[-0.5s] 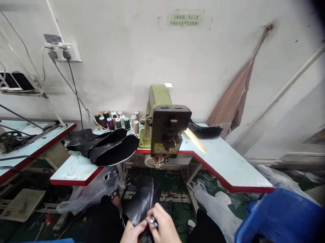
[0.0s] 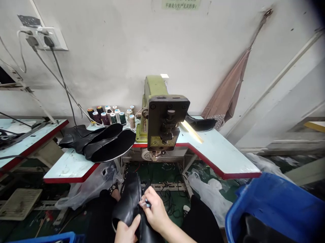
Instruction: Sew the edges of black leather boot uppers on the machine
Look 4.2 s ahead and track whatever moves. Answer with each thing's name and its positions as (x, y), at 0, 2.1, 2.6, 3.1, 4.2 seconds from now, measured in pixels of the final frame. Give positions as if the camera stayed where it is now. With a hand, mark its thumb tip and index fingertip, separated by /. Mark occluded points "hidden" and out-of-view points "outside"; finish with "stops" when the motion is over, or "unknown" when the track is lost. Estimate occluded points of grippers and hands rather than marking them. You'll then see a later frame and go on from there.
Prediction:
black leather boot upper: (129, 205) (145, 208) (124, 180) (107, 165) outside
small metal thread snips: (146, 202) (168, 177) (143, 167) (114, 145) outside
right hand: (144, 201)/(142, 204) (161, 176)/(162, 177) (134, 164)/(135, 158) (104, 148)/(105, 148) outside

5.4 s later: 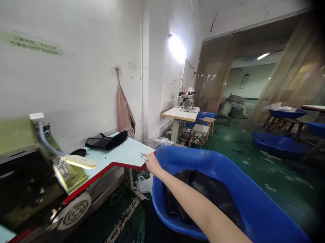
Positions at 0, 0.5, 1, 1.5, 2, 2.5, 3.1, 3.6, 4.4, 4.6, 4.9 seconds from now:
small metal thread snips: (145, 157) (133, 158) stops
black leather boot upper: (185, 196) (186, 190) (179, 178) (95, 239) (85, 226) (81, 222) (68, 235) outside outside outside outside
right hand: (143, 160)/(144, 156) (180, 201)/(173, 197) (194, 191)/(194, 192) (126, 218)/(116, 208) (114, 183)/(119, 182) (110, 181)/(115, 182) (101, 186)/(105, 187) (87, 197)/(93, 195) (49, 230)/(55, 222) (41, 236)/(40, 228) (65, 218)/(59, 216)

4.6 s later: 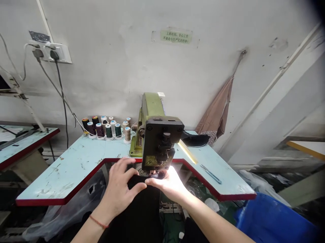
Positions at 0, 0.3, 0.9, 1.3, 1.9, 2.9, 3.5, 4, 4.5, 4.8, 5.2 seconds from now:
black leather boot upper: (140, 211) (145, 206) (140, 209) (139, 209) (142, 211) (155, 212) (141, 215) (134, 223) (134, 225) (152, 221) (151, 236)
left hand: (140, 180)/(135, 177) (143, 175)/(133, 181) (147, 178)/(146, 180) (146, 179)/(140, 182) (144, 179)/(137, 186) (143, 180)/(139, 183) (126, 182)/(123, 184) (108, 206)/(107, 213) (108, 205)/(112, 211) (129, 239)/(130, 201) (142, 212)/(147, 208)
right hand: (146, 180)/(145, 174) (157, 182)/(153, 175) (155, 182)/(158, 184) (153, 181)/(157, 182) (153, 180)/(160, 181) (161, 179)/(161, 176) (146, 183)/(151, 187) (119, 226)/(120, 232) (115, 235)/outside (130, 217)/(128, 225) (156, 205)/(151, 208)

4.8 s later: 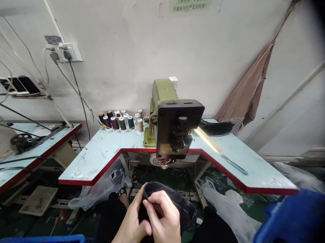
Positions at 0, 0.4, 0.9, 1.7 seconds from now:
black leather boot upper: (170, 206) (170, 219) (180, 231) (179, 235)
left hand: (149, 219)/(148, 187) (159, 197)/(164, 194) (177, 202)/(178, 205) (175, 206)/(176, 210)
right hand: (148, 201)/(148, 207) (174, 192)/(168, 195) (184, 203)/(185, 205) (181, 208)/(184, 209)

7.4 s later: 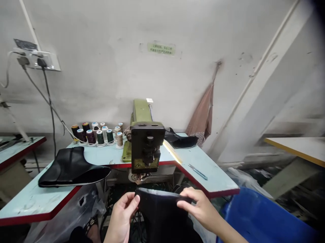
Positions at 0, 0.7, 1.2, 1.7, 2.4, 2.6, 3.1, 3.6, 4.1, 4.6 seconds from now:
black leather boot upper: (162, 216) (160, 202) (147, 205) (135, 210) (135, 207) (131, 207) (130, 210) (128, 204) (129, 216) (134, 213)
left hand: (142, 195)/(140, 198) (141, 184)/(137, 195) (125, 186)/(121, 192) (109, 187)/(106, 191) (134, 182)/(127, 188) (128, 181)/(122, 188) (139, 182)/(132, 186) (138, 183)/(131, 186) (137, 183)/(131, 187) (137, 184)/(130, 191)
right hand: (177, 202)/(182, 207) (175, 181)/(177, 184) (163, 179)/(165, 182) (147, 181)/(150, 181) (152, 181)/(148, 179) (149, 182)/(148, 182) (144, 184)/(147, 184) (144, 185)/(144, 183) (140, 184)/(143, 183) (145, 181)/(148, 182)

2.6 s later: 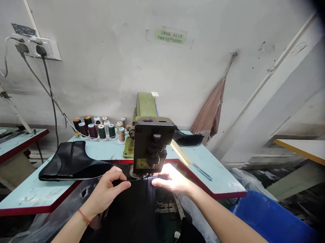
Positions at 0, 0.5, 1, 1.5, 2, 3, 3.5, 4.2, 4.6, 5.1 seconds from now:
black leather boot upper: (132, 208) (131, 211) (129, 205) (130, 217) (134, 214) (150, 212) (147, 211) (127, 215) (131, 232) (138, 218)
left hand: (129, 180)/(123, 187) (141, 182)/(133, 186) (139, 182)/(132, 185) (139, 183)/(133, 186) (138, 183)/(131, 190) (142, 183)/(137, 191) (138, 183)/(132, 186) (119, 196)/(117, 193) (128, 214)/(129, 207) (135, 209)/(136, 209)
right hand: (152, 182)/(150, 182) (146, 184)/(149, 184) (147, 185)/(147, 182) (142, 184)/(145, 182) (148, 181)/(151, 182) (151, 176)/(151, 174) (155, 179)/(155, 177) (138, 196)/(143, 193) (144, 216)/(144, 216) (151, 207)/(147, 209)

